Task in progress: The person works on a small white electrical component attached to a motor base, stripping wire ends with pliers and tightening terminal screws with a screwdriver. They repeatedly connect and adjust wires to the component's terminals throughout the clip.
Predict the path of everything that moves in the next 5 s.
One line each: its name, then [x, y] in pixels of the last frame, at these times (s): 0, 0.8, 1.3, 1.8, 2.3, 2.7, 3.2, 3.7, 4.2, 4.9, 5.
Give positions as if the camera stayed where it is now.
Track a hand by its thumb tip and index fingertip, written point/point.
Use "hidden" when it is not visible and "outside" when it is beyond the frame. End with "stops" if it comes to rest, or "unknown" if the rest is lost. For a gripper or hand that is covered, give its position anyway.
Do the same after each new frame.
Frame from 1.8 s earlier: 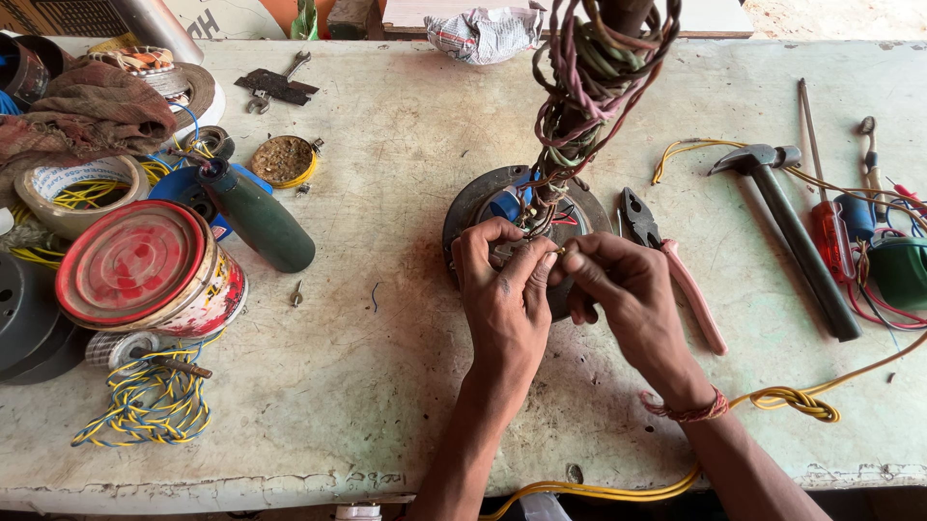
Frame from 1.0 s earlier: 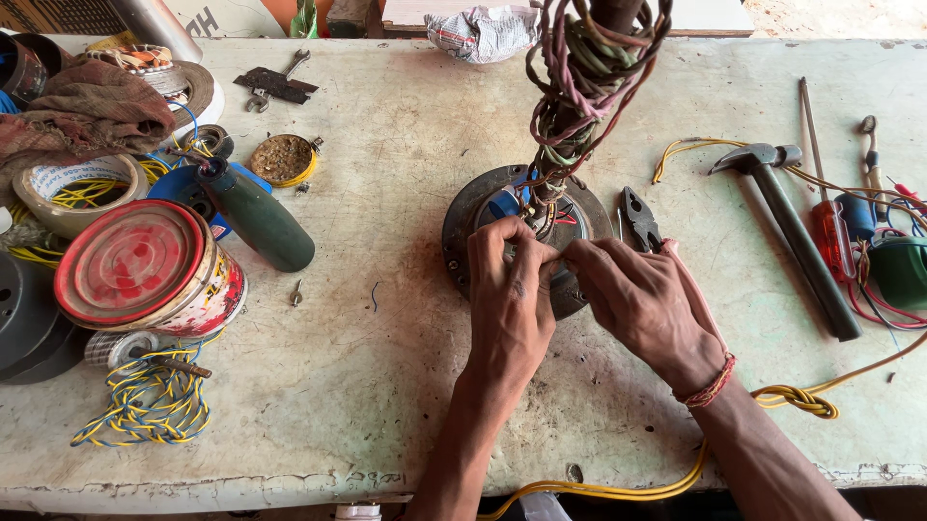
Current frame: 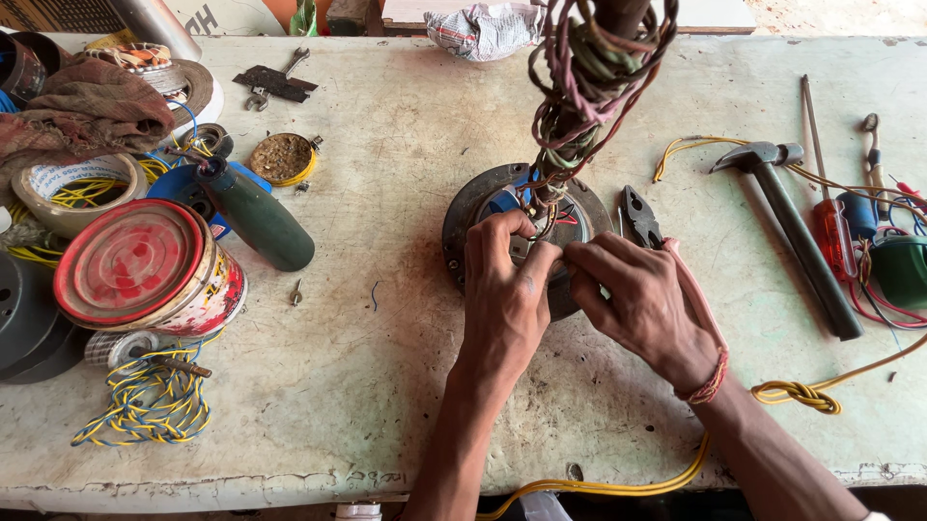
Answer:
pink-handled pliers: [656, 243] [655, 248] [673, 252] [604, 276] [599, 284] [598, 287] [698, 263] [659, 246] stops
left hand: [542, 264]/[551, 249] [534, 268]/[557, 240] [558, 247]/[558, 232] [563, 242]/[561, 237] [573, 244]/[564, 242] [571, 244]/[561, 245] [571, 254]/[562, 254] [576, 253]/[571, 247] [578, 254]/[569, 248] stops
right hand: [581, 272]/[568, 250] [638, 310]/[659, 255] [678, 274]/[677, 282] [626, 352]/[589, 318] [616, 367]/[596, 337] [608, 365]/[581, 352] [659, 310]/[663, 311] [645, 296]/[677, 254] [590, 260]/[589, 243] [599, 262]/[590, 249] [598, 265]/[591, 251]

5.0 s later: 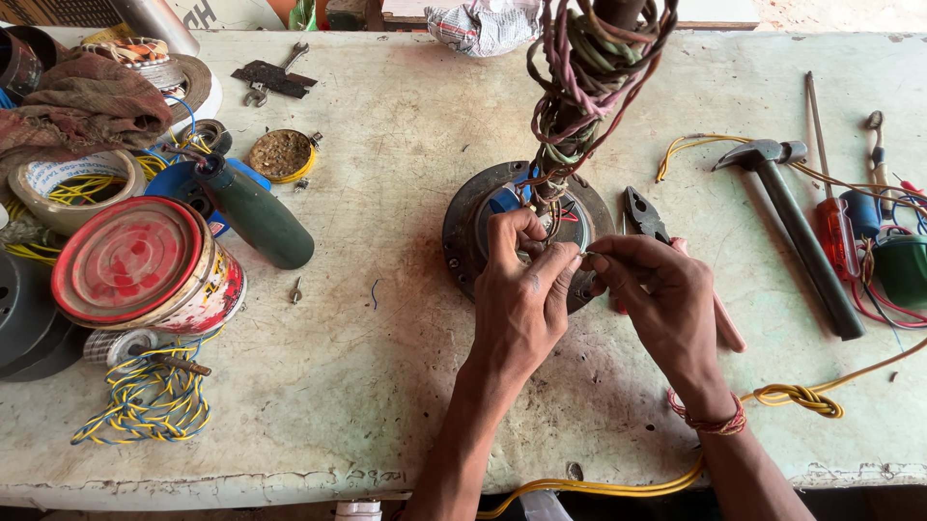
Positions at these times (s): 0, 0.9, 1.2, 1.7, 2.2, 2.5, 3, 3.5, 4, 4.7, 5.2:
right hand: [599, 263]/[593, 249] [605, 252]/[605, 268] [602, 268]/[602, 252] [599, 264]/[592, 277] [591, 274]/[594, 261] [603, 275]/[598, 272] [598, 271]/[603, 259] [606, 273]/[599, 275] [606, 272]/[599, 258] stops

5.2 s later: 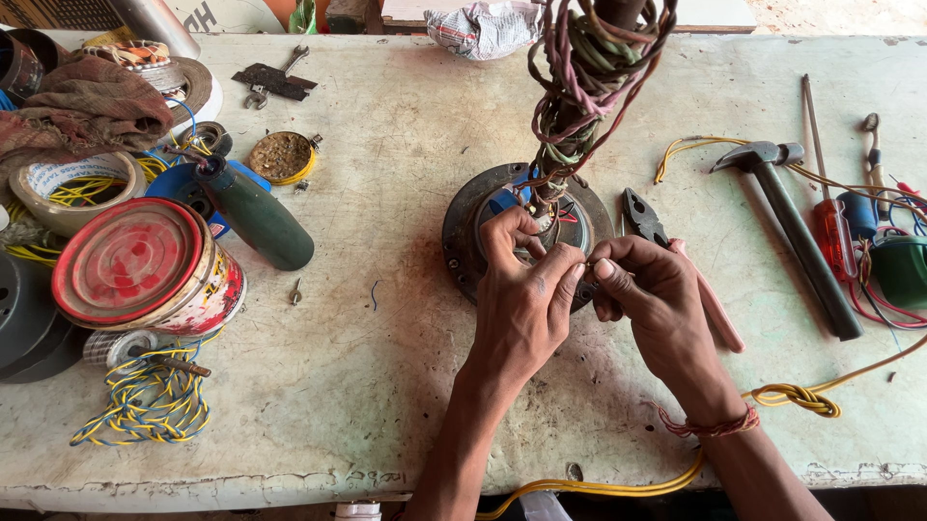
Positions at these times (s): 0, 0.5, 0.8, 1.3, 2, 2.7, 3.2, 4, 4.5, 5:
small red screwdriver: [623, 226] [623, 226] [623, 226] [623, 226] [623, 226] [623, 226] [623, 226] [655, 252] [612, 268] [612, 272]
small white electrical component: hidden [507, 254] [520, 243] [481, 215] [497, 226] stops
short thin yellow wire: [585, 262] [558, 263] [546, 258] [521, 243] [531, 235] hidden hidden hidden hidden hidden
left hand: [583, 262]/[576, 254] [570, 270]/[548, 234] [550, 269]/[509, 213] [491, 247]/[490, 230] [533, 247]/[521, 237] [536, 242]/[524, 231] [534, 235]/[524, 223] [534, 238]/[532, 218] stops
right hand: [603, 265]/[594, 264] [586, 266]/[578, 280] [573, 267]/[568, 277] [542, 249]/[546, 236] [545, 247]/[551, 232] [561, 251]/[571, 237] [578, 253]/[579, 242] [686, 268]/[678, 255] [639, 272]/[620, 269] [650, 270]/[618, 284]

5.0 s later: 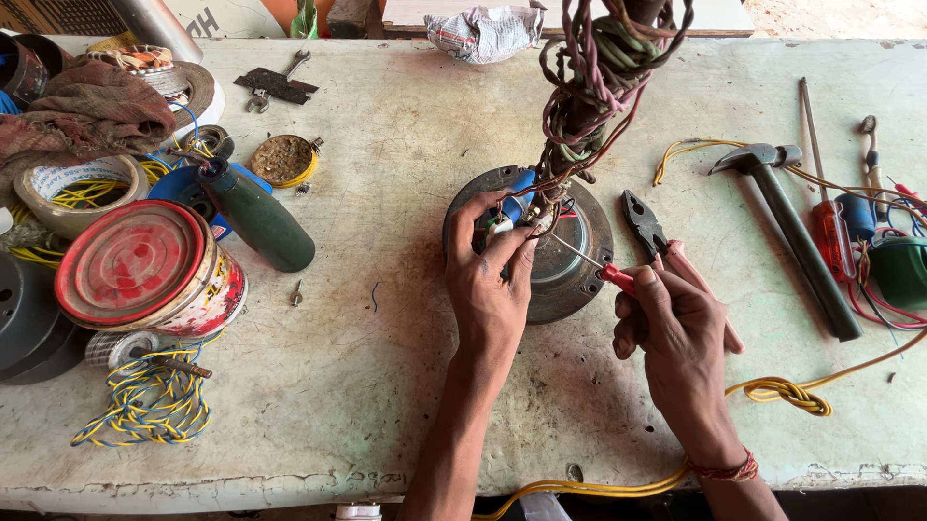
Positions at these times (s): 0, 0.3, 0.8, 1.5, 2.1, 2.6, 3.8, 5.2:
right hand: [649, 272]/[618, 286] [648, 278]/[614, 283] [647, 277]/[612, 286] [619, 291]/[613, 272] [632, 267]/[617, 268] [621, 275]/[608, 269] [617, 278]/[617, 265] [616, 284]/[630, 258]

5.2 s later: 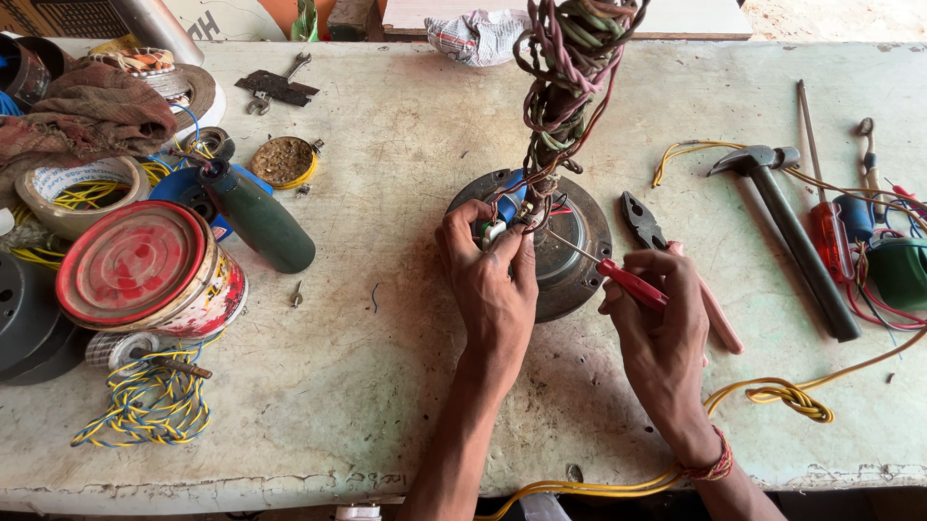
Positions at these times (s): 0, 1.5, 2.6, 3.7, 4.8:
right hand: [616, 285]/[629, 259] [619, 270]/[605, 285] [629, 277]/[608, 295] [622, 261]/[609, 281] [600, 282]/[594, 279]

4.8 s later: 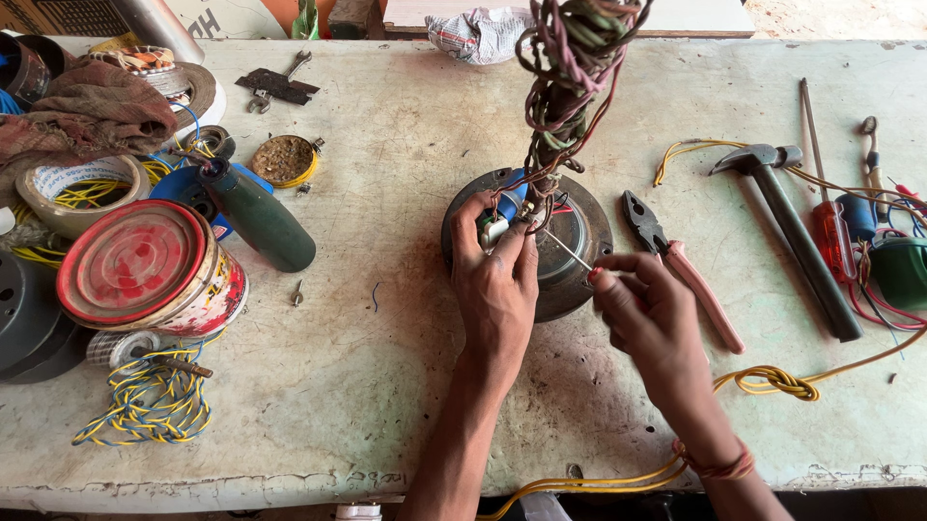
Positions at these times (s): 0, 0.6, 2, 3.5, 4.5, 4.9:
small red screwdriver: [595, 274] [604, 264] [624, 259] [627, 266] stops
small white electrical component: [492, 229] [492, 229] [432, 200] [455, 217] [545, 279] [530, 276]
left hand: [531, 235]/[527, 223] [531, 234]/[526, 225] [475, 235]/[450, 186] [491, 244]/[467, 212] [469, 398]/[454, 364] [466, 468]/[453, 450]
right hand: [601, 281]/[595, 278] [614, 277]/[605, 274] [617, 305]/[618, 274] [578, 377]/[581, 356] [564, 345]/[567, 275] [564, 348]/[567, 275]

